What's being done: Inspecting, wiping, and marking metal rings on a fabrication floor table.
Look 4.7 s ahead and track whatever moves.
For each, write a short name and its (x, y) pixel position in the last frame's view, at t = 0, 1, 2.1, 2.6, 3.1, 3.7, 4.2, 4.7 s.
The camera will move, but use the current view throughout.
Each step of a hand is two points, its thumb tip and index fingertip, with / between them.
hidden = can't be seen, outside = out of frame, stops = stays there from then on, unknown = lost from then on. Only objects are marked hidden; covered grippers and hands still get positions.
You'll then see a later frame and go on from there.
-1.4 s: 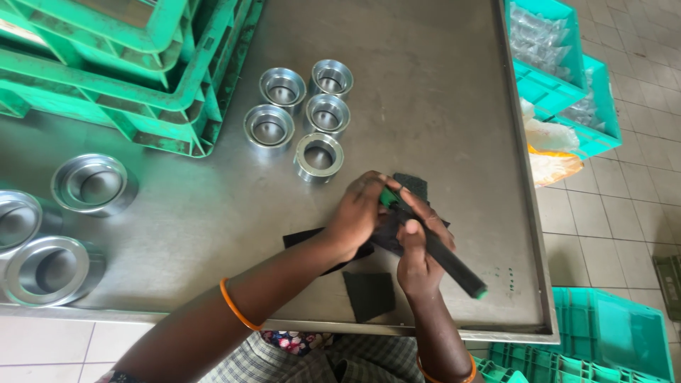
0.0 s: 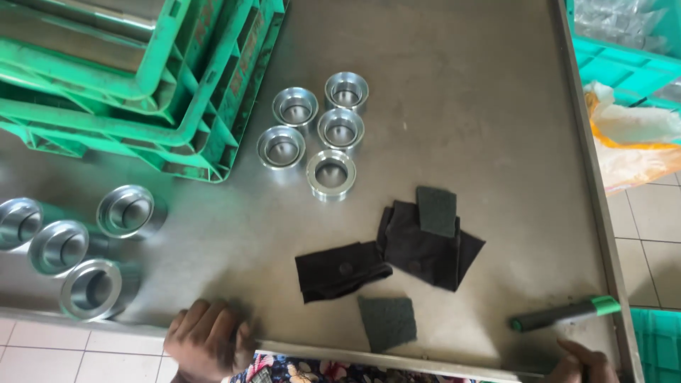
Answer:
shiny metal ring: (340, 130) (340, 130) (350, 150) (343, 161) (340, 197) outside outside outside
shiny metal ring: (331, 174) (331, 174) (331, 174) (331, 174) (296, 99) outside outside outside
shiny metal ring: (281, 149) (281, 149) (281, 149) (281, 149) (282, 166) (287, 156) (277, 159) (309, 140)
left hand: (244, 321)/(235, 320) (245, 354)/(236, 355) (241, 327)/(227, 333) (273, 219)/(266, 186) (299, 205)/(291, 174) (297, 191)/(293, 162) (282, 191)/(281, 171) (309, 176)/(310, 165)
right hand: (579, 354)/(567, 349) (584, 363)/(571, 351) (361, 153)/(323, 133) (345, 181)/(339, 163) (310, 214)/(329, 196) outside outside (345, 151)/(353, 126)

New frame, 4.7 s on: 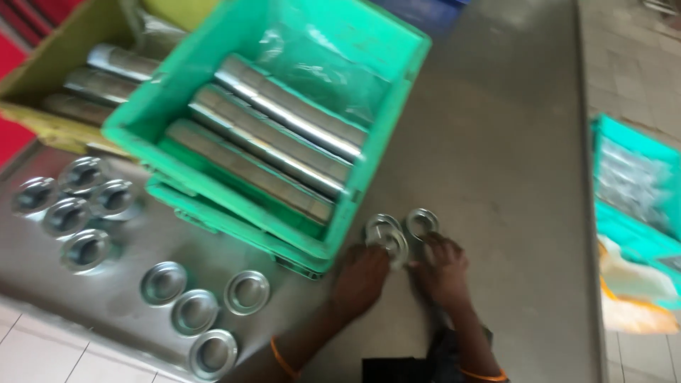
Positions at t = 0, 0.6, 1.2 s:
shiny metal ring: (389, 247) (384, 225) (370, 180)
shiny metal ring: (381, 228) (385, 199) (390, 156)
shiny metal ring: (421, 223) (439, 147) hidden
left hand: (385, 275)/(386, 266) (389, 251)/(387, 246) (403, 190)/(392, 171)
right hand: (415, 258)/(424, 239) (426, 169)/(439, 154) (372, 127)/(359, 113)

